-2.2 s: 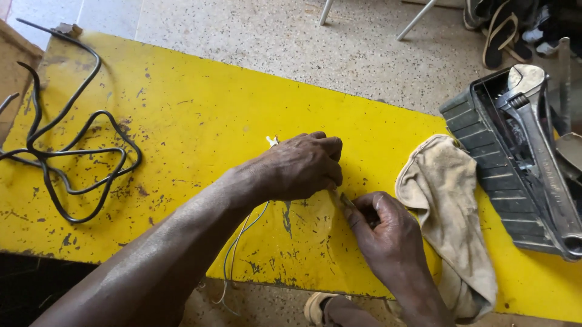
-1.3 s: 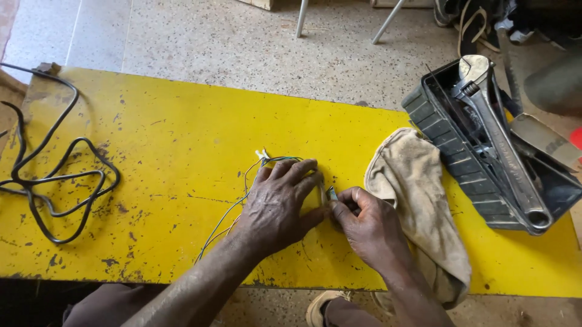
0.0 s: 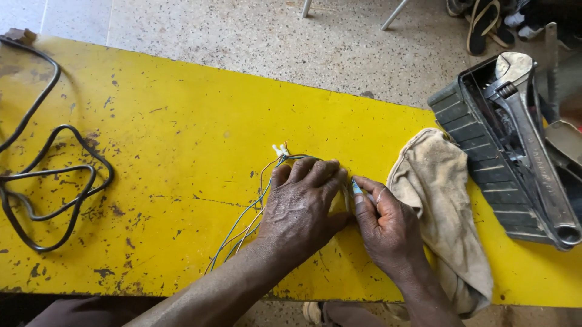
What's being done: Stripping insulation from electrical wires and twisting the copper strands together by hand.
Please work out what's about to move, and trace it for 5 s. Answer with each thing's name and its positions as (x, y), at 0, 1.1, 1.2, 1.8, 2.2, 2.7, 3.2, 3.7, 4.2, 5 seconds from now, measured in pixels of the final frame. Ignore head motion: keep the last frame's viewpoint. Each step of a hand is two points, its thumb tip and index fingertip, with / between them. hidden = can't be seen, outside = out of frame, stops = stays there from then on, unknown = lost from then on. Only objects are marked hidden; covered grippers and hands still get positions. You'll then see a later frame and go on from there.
bundle of thin colored wires with white connectors: (273, 165) (272, 165) (272, 166) (273, 166) (271, 168) (273, 165) (279, 157) (280, 154) (282, 150) (281, 148)
small metal knife blade: (356, 188) (355, 186) (354, 186) (352, 189) (352, 194) (353, 199) hidden hidden hidden hidden
left hand: (351, 215)/(345, 174) (354, 216)/(345, 176) (354, 215)/(344, 176) (354, 216)/(343, 173) (354, 217)/(344, 175) (346, 209)/(343, 178) (331, 190)/(337, 184) (335, 187)/(334, 188) stops
right hand: (359, 197)/(355, 180) (357, 194)/(354, 176) (358, 194)/(353, 177) (357, 198)/(348, 179) (354, 200)/(349, 181) (354, 206)/(351, 186) (357, 210)/(352, 189) (361, 215)/(354, 196) (361, 217)/(356, 198) (365, 226)/(357, 206)

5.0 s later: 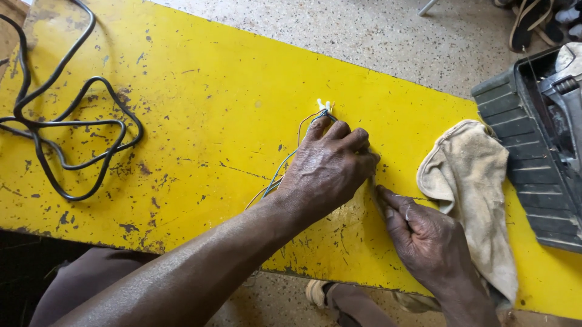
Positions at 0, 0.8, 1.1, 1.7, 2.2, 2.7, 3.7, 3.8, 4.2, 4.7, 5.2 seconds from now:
bundle of thin colored wires with white connectors: (312, 123) (313, 120) (313, 121) (314, 120) (317, 121) (319, 115) (334, 109) (329, 109) (295, 162) (374, 167) (371, 181)
grey cable sheath piece: (373, 189) (377, 195) (377, 197) (379, 202) (382, 204) (381, 196) (375, 193) (384, 175) (387, 184) (378, 204) (383, 176)
small metal knife blade: hidden hidden hidden (395, 227) (398, 229) (418, 199) (418, 217) (418, 220) (418, 229) stops
left hand: (366, 170)/(363, 169) (368, 170)/(365, 169) (369, 168)/(364, 169) (371, 168)/(365, 170) (372, 169)/(369, 169) (357, 167)/(371, 164) (372, 167)/(366, 169) (375, 168)/(364, 169) (375, 197)/(361, 202) (372, 173)/(360, 190) (374, 203)/(358, 213)
right hand: (389, 212)/(383, 191) (395, 223)/(388, 200) (397, 228)/(389, 203) (399, 236)/(391, 212) (403, 238)/(395, 215) (407, 205)/(415, 184) (381, 175)/(368, 183) (382, 176)/(372, 173) (384, 189)/(385, 202) (393, 125)/(380, 165) (413, 112)/(402, 149)

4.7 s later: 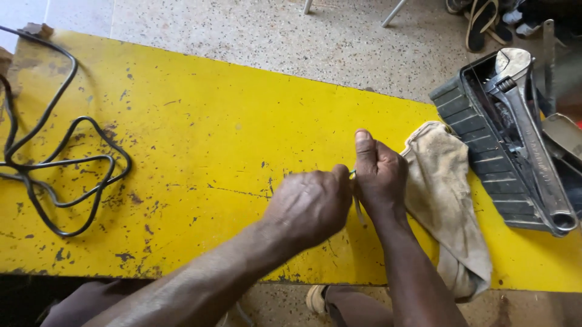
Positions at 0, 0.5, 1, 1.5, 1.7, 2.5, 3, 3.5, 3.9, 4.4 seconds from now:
bundle of thin colored wires with white connectors: (351, 174) (349, 187) (347, 169) (360, 180) (346, 203) (313, 249) (246, 220) (249, 263) (295, 217) (339, 142)
grey cable sheath piece: (358, 207) (360, 180) (361, 154) (351, 152) (346, 151) (334, 149) (331, 133) (258, 134) (173, 165) (173, 165)
left hand: (350, 180)/(341, 196) (353, 207)/(341, 218) (339, 188)/(326, 200) (378, 177)/(355, 188) (361, 122)/(346, 153) (308, 166)/(303, 200) (247, 190)/(219, 225) (282, 179)/(268, 210) (297, 185)/(310, 186) (320, 130)/(337, 124)
right hand: (364, 134)/(358, 170) (381, 120)/(376, 154) (364, 121)/(353, 134) (382, 105)/(369, 144) (371, 97)/(359, 133) (356, 92)/(356, 123) (368, 81)/(370, 107) (285, 85)/(294, 120) (358, 165)/(332, 166) (342, 151)/(328, 151)

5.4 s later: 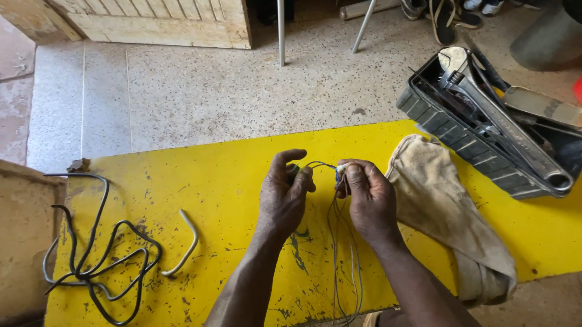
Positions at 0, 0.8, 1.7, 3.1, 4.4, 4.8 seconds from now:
bundle of thin colored wires with white connectors: (336, 195) (383, 182) (381, 187) (359, 193) (353, 206) (349, 212)
left hand: (306, 167)/(308, 159) (256, 154)/(274, 147) (300, 175)/(291, 164) (351, 182)/(351, 178) (361, 188)/(362, 176) (364, 187)/(361, 180)
right hand: (354, 167)/(341, 166) (403, 157)/(395, 158) (396, 154)/(390, 161) (387, 157)/(377, 163) (364, 177)/(366, 172) (364, 184)/(363, 167)

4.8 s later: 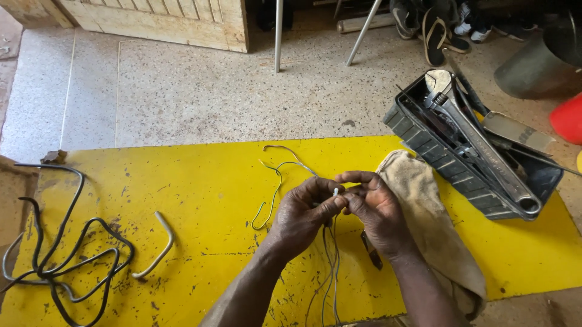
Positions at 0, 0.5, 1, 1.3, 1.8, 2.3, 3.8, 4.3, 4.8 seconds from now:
bundle of thin colored wires with white connectors: (329, 223) (323, 249) (321, 231) (321, 236) (323, 232) (335, 220) (398, 229) (365, 245) (366, 227)
black plastic toolbox with wrench and tools: (468, 150) (468, 150) (462, 141) (470, 147) (495, 204) stops
left hand: (345, 199)/(343, 192) (338, 193)/(326, 192) (334, 192)/(325, 193) (333, 194)/(324, 195) (339, 194)/(333, 194) (345, 204)/(339, 193) (285, 209)/(309, 194) (346, 209)/(342, 187) (342, 215)/(351, 190)
right hand: (345, 196)/(346, 179) (312, 233)/(317, 209) (476, 184)/(493, 178) (472, 191)/(485, 192) (492, 220)/(508, 232) (328, 235)/(340, 182) (437, 174)/(430, 168) (378, 183)/(375, 177) (369, 181)/(363, 190)

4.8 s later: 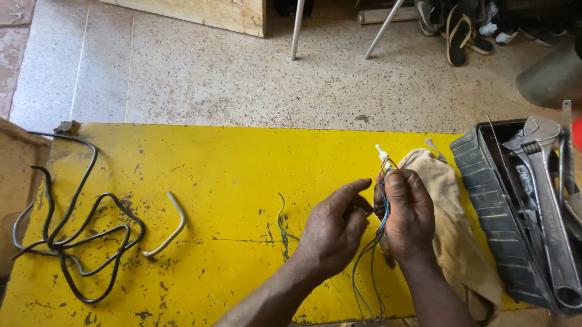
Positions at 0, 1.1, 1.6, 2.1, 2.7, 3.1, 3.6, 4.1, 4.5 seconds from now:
bundle of thin colored wires with white connectors: (383, 223) (353, 213) (352, 217) (345, 223) (347, 223) (348, 222) (346, 217) (347, 221) (364, 225)
left hand: (360, 208)/(370, 183) (335, 172)/(340, 181) (348, 184)/(350, 178) (340, 184)/(346, 174) (340, 186)/(341, 185) (335, 181)/(339, 184) (336, 172)/(341, 172) (340, 177)/(343, 174) (352, 185)/(356, 184)
right hand: (391, 176)/(383, 184) (368, 188)/(361, 185) (359, 190)/(353, 188) (355, 186)/(342, 188) (354, 189)/(352, 194) (359, 186)/(357, 191) (359, 185)/(352, 186) (351, 189)/(348, 190) (370, 185)/(366, 186)

